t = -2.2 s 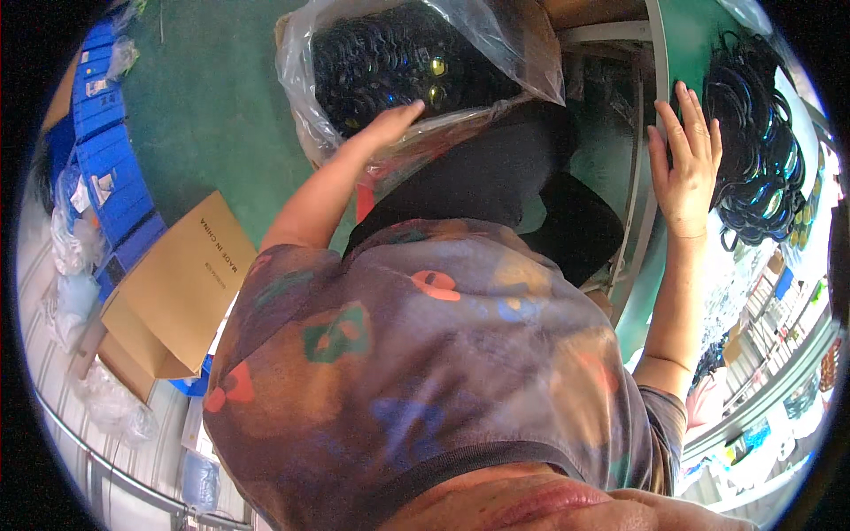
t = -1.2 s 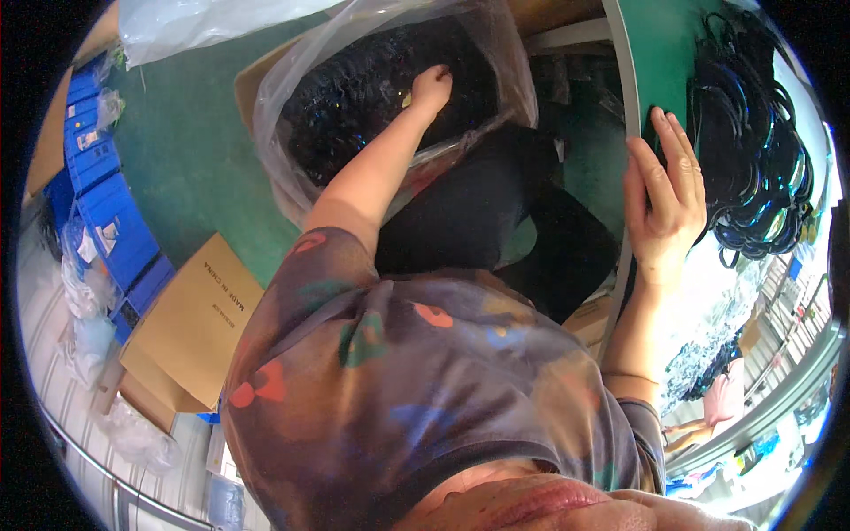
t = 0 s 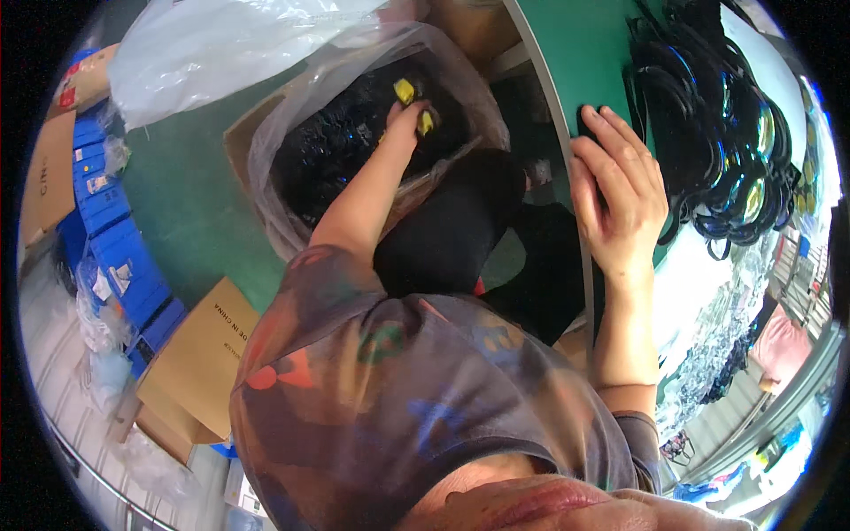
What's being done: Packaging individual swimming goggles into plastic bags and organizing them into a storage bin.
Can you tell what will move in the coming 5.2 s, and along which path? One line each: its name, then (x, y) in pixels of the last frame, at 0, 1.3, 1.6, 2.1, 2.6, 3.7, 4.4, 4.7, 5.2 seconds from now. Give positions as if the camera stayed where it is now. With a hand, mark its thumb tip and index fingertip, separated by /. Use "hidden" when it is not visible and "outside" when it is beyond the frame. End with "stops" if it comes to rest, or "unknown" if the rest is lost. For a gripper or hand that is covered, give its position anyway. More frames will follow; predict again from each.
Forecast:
black goggles with gold lenses: (414, 106) (320, 162) (332, 155) (314, 170) (346, 232) hidden hidden hidden hidden
black goggles with gold lenses: hidden hidden hidden hidden hidden hidden (381, 167) (382, 161) (364, 139)
left hand: (427, 101)/(420, 97) (329, 158)/(307, 170) (348, 155)/(317, 162) (327, 166)/(297, 173) (351, 228)/(353, 193) (326, 192)/(323, 179) (375, 166)/(392, 149) (385, 153)/(396, 148) (357, 158)/(358, 155)
right hand: (582, 164)/(581, 142) (565, 175)/(565, 152) (571, 178)/(573, 155) (559, 179)/(560, 156) (558, 189)/(563, 163) (585, 176)/(582, 155) (587, 170)/(585, 150) (586, 170)/(582, 151) (581, 174)/(579, 154)

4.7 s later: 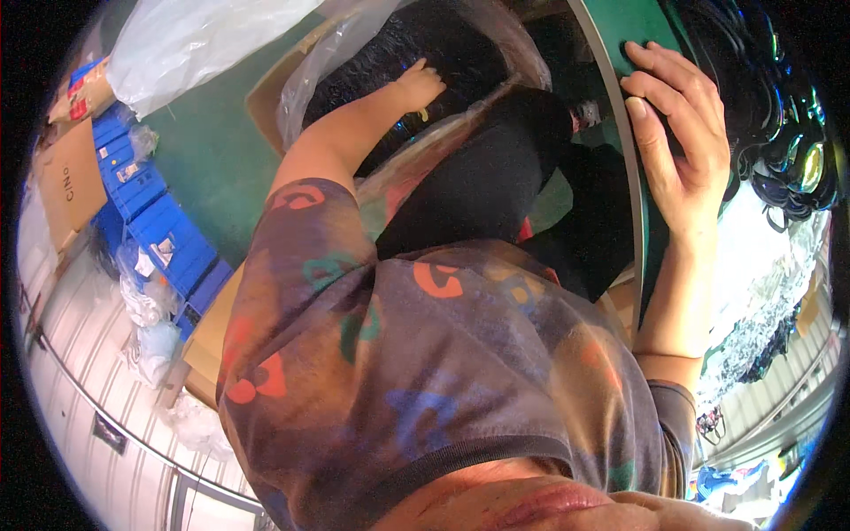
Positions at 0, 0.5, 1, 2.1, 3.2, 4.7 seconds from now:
black goggles with gold lenses: (422, 101) (401, 80) (389, 102) hidden hidden hidden
plastic-lined cardboard box of goggles: (401, 77) (401, 77) (401, 77) (401, 77) (383, 97) (393, 100)
left hand: (424, 93)/(437, 88) (395, 100)/(396, 97) (345, 94)/(380, 61) (386, 97)/(385, 87) (360, 153)/(360, 153) (368, 155)/(371, 156)
right hand: (636, 100)/(631, 78) (630, 104)/(627, 80) (646, 109)/(648, 89) (643, 89)/(644, 71) (647, 90)/(633, 65) (654, 93)/(641, 70)

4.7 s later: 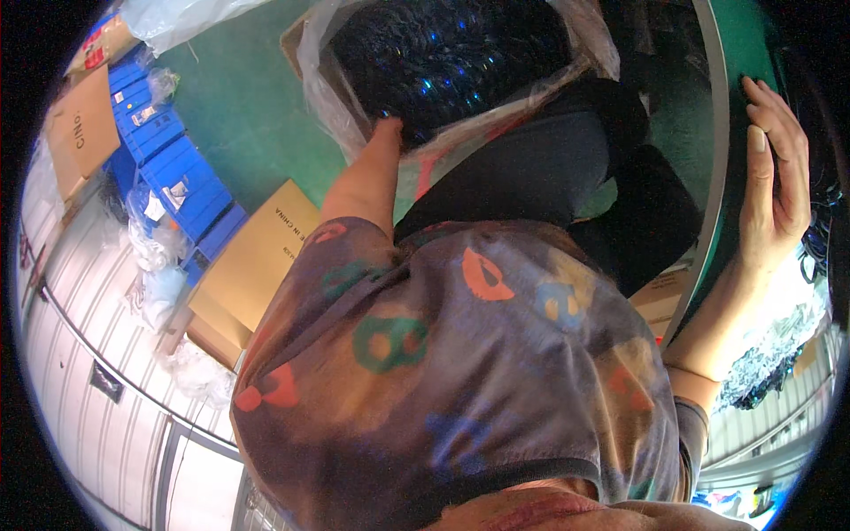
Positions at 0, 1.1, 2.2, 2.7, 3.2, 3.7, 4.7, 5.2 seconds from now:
bunch of black swimming goggles: (438, 100) (443, 80) (456, 78) (372, 123) (557, 387) hidden hidden hidden
left hand: (408, 109)/(410, 112) (478, 110)/(427, 92) (439, 84)/(425, 90) (326, 132)/(349, 103) (307, 272)/(395, 74) unknown
right hand: (757, 128)/(750, 102) (755, 124)/(750, 103) (759, 123)/(756, 102) (757, 120)/(755, 101) (768, 149)/(770, 124) (735, 125)/(725, 93) (729, 108)/(715, 75) (721, 110)/(717, 86)

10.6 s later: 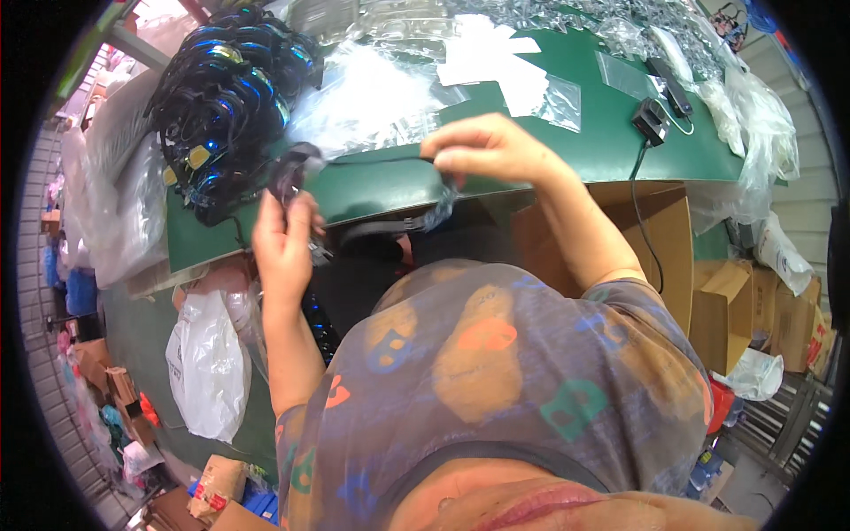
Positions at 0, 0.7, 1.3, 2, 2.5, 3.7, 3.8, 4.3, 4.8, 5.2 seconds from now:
black goggles with mirrored lenses: (297, 202) (367, 195) (387, 173) (365, 186) (350, 190) (330, 209) (336, 210) (330, 206) (344, 221) (359, 213)
clear plastic goggle insert: (300, 202) (367, 195) (388, 176) (365, 186) (350, 190) (330, 209) (335, 210) (330, 206) (344, 221) (359, 213)
small clear accessory packet: hidden (530, 12) (399, 173) (309, 188) (309, 188) (332, 198) (337, 207) (339, 227) (349, 232) (362, 223)
left hand: (302, 199)/(303, 177) (370, 184)/(389, 173) (385, 184)/(401, 159) (376, 198)/(379, 160) (344, 194)/(369, 170) (330, 207)/(339, 190) (339, 209)/(343, 192) (324, 204)/(342, 194) (350, 223)/(353, 188) (366, 219)/(367, 182)
right hand: (441, 165)/(425, 157) (526, 17)/(527, 13) (437, 203)/(422, 192) (470, 73)/(471, 69) (416, 88)/(410, 79) (351, 198)/(343, 189) (348, 199)/(340, 192) (347, 222)/(349, 219) (421, 127)/(405, 119) (512, 72)/(526, 65)

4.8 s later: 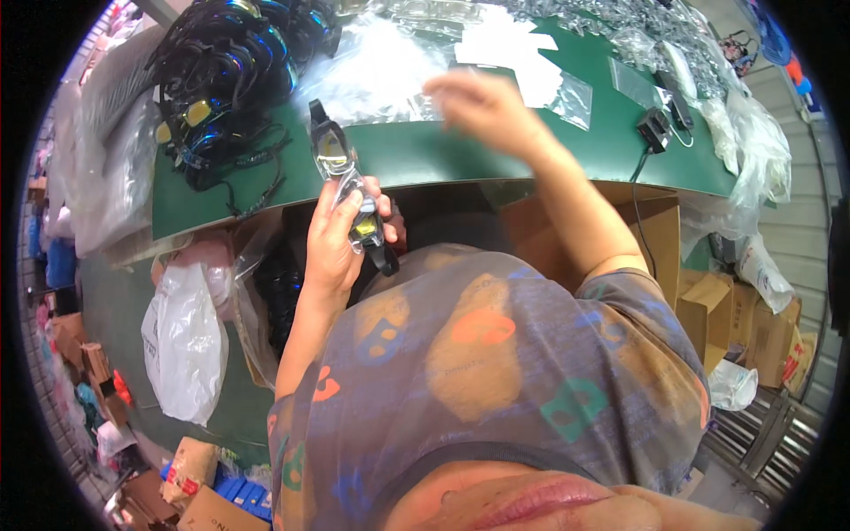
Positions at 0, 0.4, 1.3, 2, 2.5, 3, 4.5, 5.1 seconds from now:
black goggles with mirrored lenses: (351, 190) (367, 184) (373, 180) (366, 177) (358, 171) (302, 193) (333, 183) (331, 253)
clear plastic goggle insert: (351, 190) (367, 184) (373, 180) (366, 177) hidden hidden hidden hidden
small clear accessory packet: (356, 202) (371, 194) (376, 190) (369, 177) hidden hidden hidden hidden
white paper card: hidden (534, 83) (519, 80) (510, 100) (366, 157) (279, 154) (335, 185) (333, 251)
small clear plastic bag: (572, 101) (566, 114) (589, 69) stops
left hand: (358, 192)/(363, 157) (376, 189)/(377, 152) (380, 188)/(387, 164) (379, 180)/(384, 169) (369, 170)/(376, 147) (294, 192)/(325, 134) (341, 201)/(355, 183) (333, 262)/(357, 234)
right hand: (440, 103)/(424, 93) (527, 64)/(540, 60) (508, 64)/(525, 55) (491, 54)/(492, 64) (350, 151)/(356, 138) (356, 147)/(327, 180) (300, 119)/(314, 108) (333, 156)/(317, 162)

